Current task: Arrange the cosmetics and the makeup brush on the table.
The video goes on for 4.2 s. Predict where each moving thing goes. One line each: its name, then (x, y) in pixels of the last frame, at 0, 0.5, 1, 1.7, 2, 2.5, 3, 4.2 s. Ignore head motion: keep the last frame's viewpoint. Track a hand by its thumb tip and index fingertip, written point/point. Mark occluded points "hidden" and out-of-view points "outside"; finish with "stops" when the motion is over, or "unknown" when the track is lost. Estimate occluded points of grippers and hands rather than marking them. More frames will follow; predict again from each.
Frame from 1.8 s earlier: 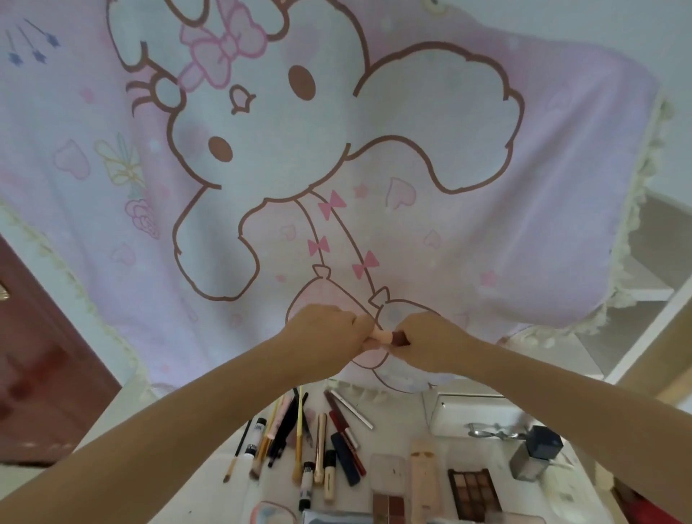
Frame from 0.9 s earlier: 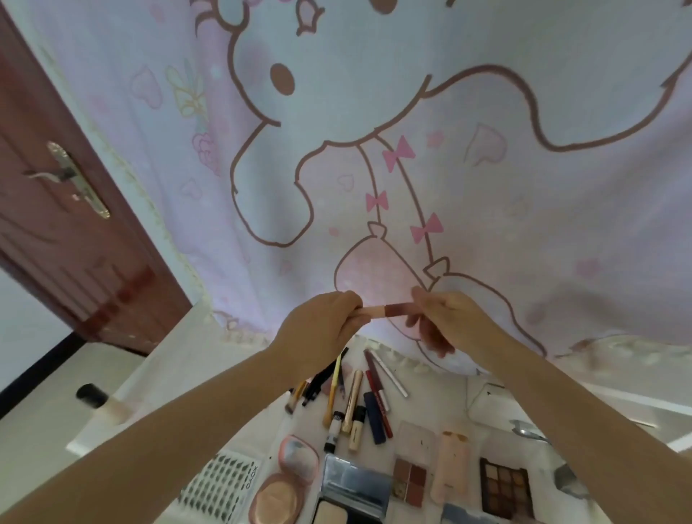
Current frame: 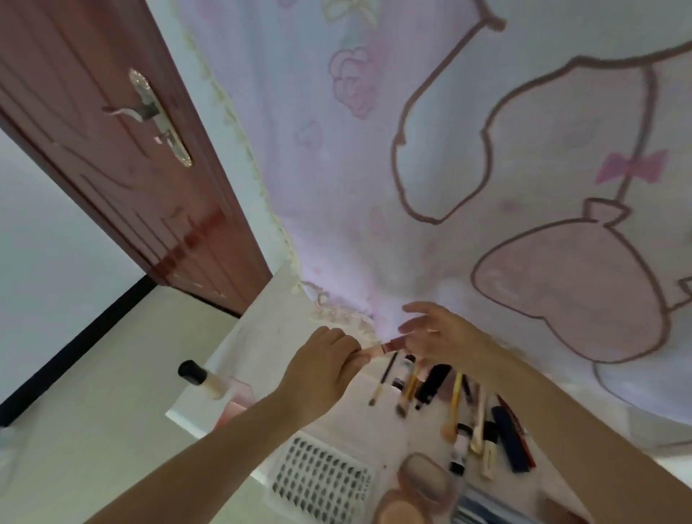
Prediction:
slim peach and brown lip gloss: (382, 349) (308, 318) (284, 282) (278, 294) (286, 291) (299, 299) (304, 296) (263, 290)
left hand: (361, 351)/(349, 368) (284, 312)/(283, 319) (247, 301)/(252, 294) (245, 336)/(255, 311) (250, 324)/(261, 308) (256, 336)/(265, 326) (286, 306)/(295, 299) (267, 315)/(265, 319)
right hand: (400, 339)/(394, 316) (328, 303)/(321, 305) (284, 265)/(289, 273) (267, 281)/(279, 275) (283, 280)/(294, 266) (328, 321)/(332, 323) (371, 358)/(372, 361) (327, 306)/(341, 296)

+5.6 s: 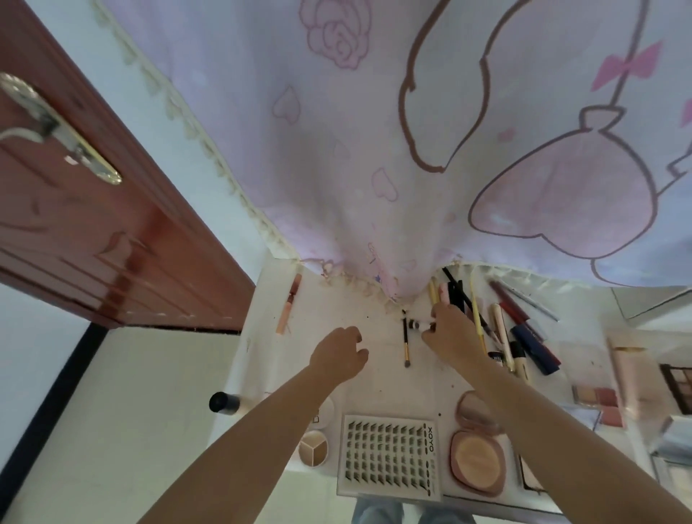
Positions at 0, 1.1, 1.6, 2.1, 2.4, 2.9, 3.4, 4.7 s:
white tube with black ends: (424, 325) (510, 172) (454, 212) (502, 218) (526, 236) (504, 128) (491, 130) (299, 285)
left hand: (365, 345)/(357, 333) (490, 182)/(513, 174) (454, 223)/(447, 224) (506, 254)/(457, 236) (518, 247)/(494, 254) (463, 92)/(475, 129) (463, 104)/(470, 133) (296, 292)/(296, 297)
right hand: (427, 330)/(430, 319) (529, 164)/(531, 184) (516, 173)/(515, 221) (515, 175)/(553, 229) (557, 189)/(575, 258) (517, 112)/(523, 147) (514, 122)/(500, 135) (317, 279)/(306, 276)

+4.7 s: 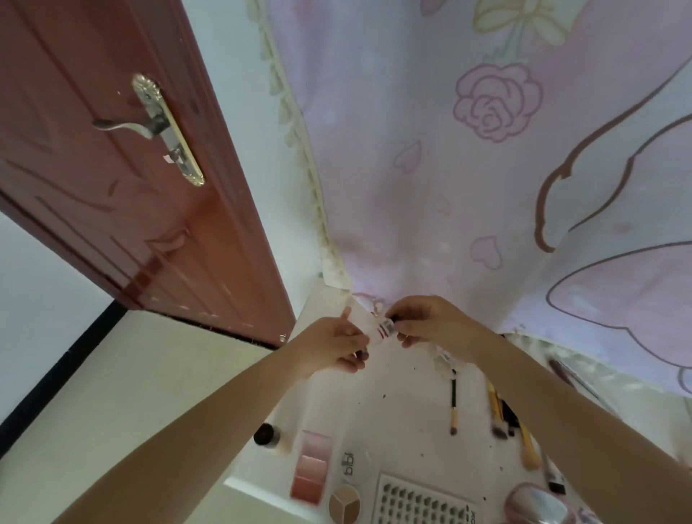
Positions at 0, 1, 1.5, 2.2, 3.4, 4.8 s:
white tube with black ends: (377, 334) (353, 334) (350, 331) (350, 342) stops
slim pale pink lipstick: (500, 375) (500, 375) (500, 375) (500, 375) (521, 380) (511, 296)
left hand: (369, 338)/(370, 344) (348, 342)/(339, 346) (353, 336)/(344, 333) (415, 405)/(408, 394) (506, 379)/(494, 352) (498, 298)/(487, 310)
right hand: (391, 329)/(383, 325) (371, 323)/(357, 320) (439, 370)/(434, 372) (462, 378)/(470, 380) (553, 384)/(546, 385) (594, 286)/(591, 302)

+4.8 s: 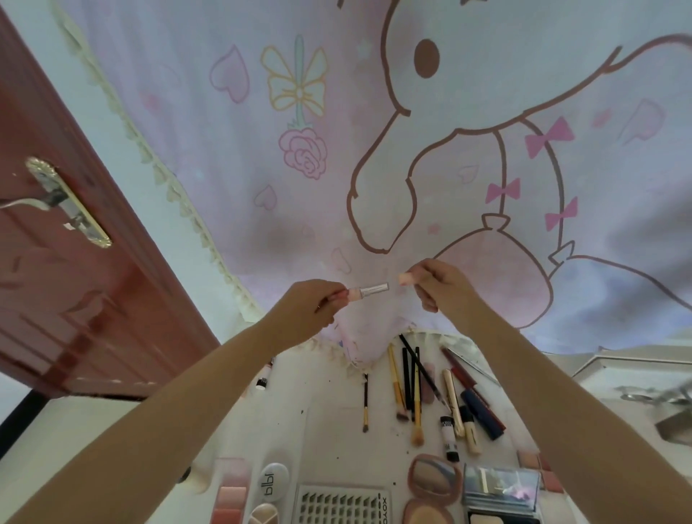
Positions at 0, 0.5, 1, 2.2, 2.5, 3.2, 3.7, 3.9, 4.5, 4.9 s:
white tube with black ends: (264, 376) (264, 376) (264, 376) (268, 352) stops
slim pale pink lipstick: (361, 293) (338, 327) (301, 371) (283, 342) (277, 345) stops
left hand: (343, 294)/(340, 306) (317, 329)/(313, 343) (287, 375)/(290, 368) (264, 365)/(262, 369) (263, 358)/(266, 357) (245, 379)/(240, 373) (315, 401)/(314, 396) (345, 409)/(345, 402) (356, 417)/(350, 394) (364, 397)/(359, 378)
right hand: (410, 273)/(404, 284) (362, 309)/(359, 323) (307, 366)/(305, 366) (287, 350)/(288, 352) (276, 346)/(278, 347) (312, 369)/(307, 354) (400, 391)/(399, 392) (434, 394)/(432, 394) (427, 362)/(428, 359) (427, 368)/(434, 367)

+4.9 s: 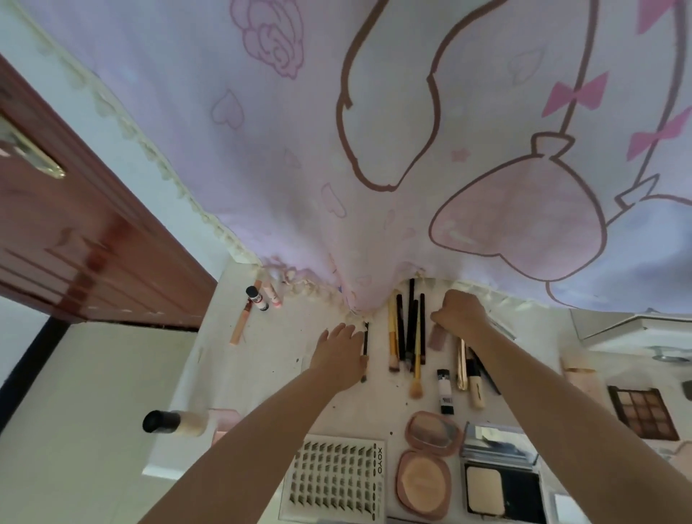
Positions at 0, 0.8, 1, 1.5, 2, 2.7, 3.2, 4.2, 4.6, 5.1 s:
chunky mauve lip gloss: (439, 332) (475, 170) (463, 152) (450, 115) (439, 96) (428, 107) (352, 240) (279, 321) (253, 314) (248, 316)
left hand: (364, 348)/(359, 327) (438, 122)/(449, 173) (440, 103)/(455, 161) (425, 95)/(425, 123) (416, 90)/(396, 100) (404, 115)/(385, 90) (327, 246)/(329, 264) (245, 337)/(252, 337) (200, 350)/(208, 341) (203, 356)/(205, 329)
right hand: (435, 318)/(444, 319) (530, 123)/(485, 170) (505, 102)/(485, 132) (463, 106)/(468, 100) (467, 74)/(447, 99) (448, 109)/(445, 88) (373, 245)/(361, 227) (273, 310)/(270, 315) (241, 305)/(241, 305) (234, 314)/(233, 308)

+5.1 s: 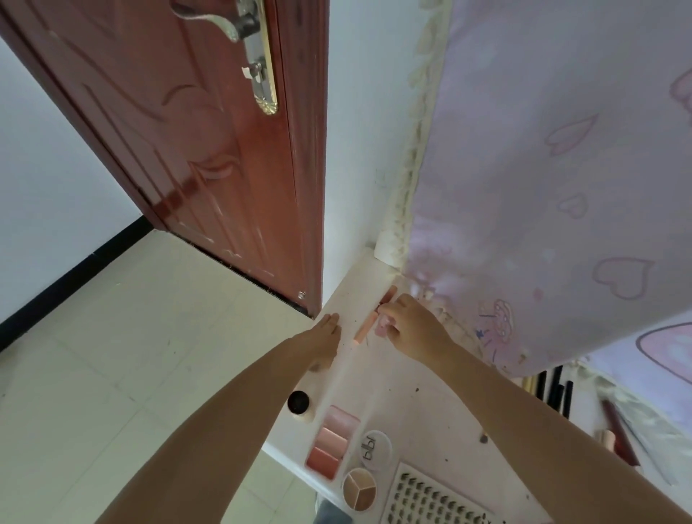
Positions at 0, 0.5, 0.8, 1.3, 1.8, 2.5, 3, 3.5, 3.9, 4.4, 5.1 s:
gold cosmetic tube: (608, 469) (608, 469) (608, 469) (605, 456) outside outside outside outside outside (621, 373) (462, 359)
left hand: (327, 344)/(331, 315) (435, 396)/(432, 378) (532, 446)/(532, 421) (539, 454)/(542, 421) outside outside outside outside outside (601, 364)/(572, 371) (443, 361)/(428, 377)
right hand: (385, 321)/(380, 313) (517, 394)/(512, 379) (611, 487)/(614, 483) (600, 473)/(611, 467) outside outside outside outside outside (648, 381)/(666, 366) (479, 354)/(483, 356)

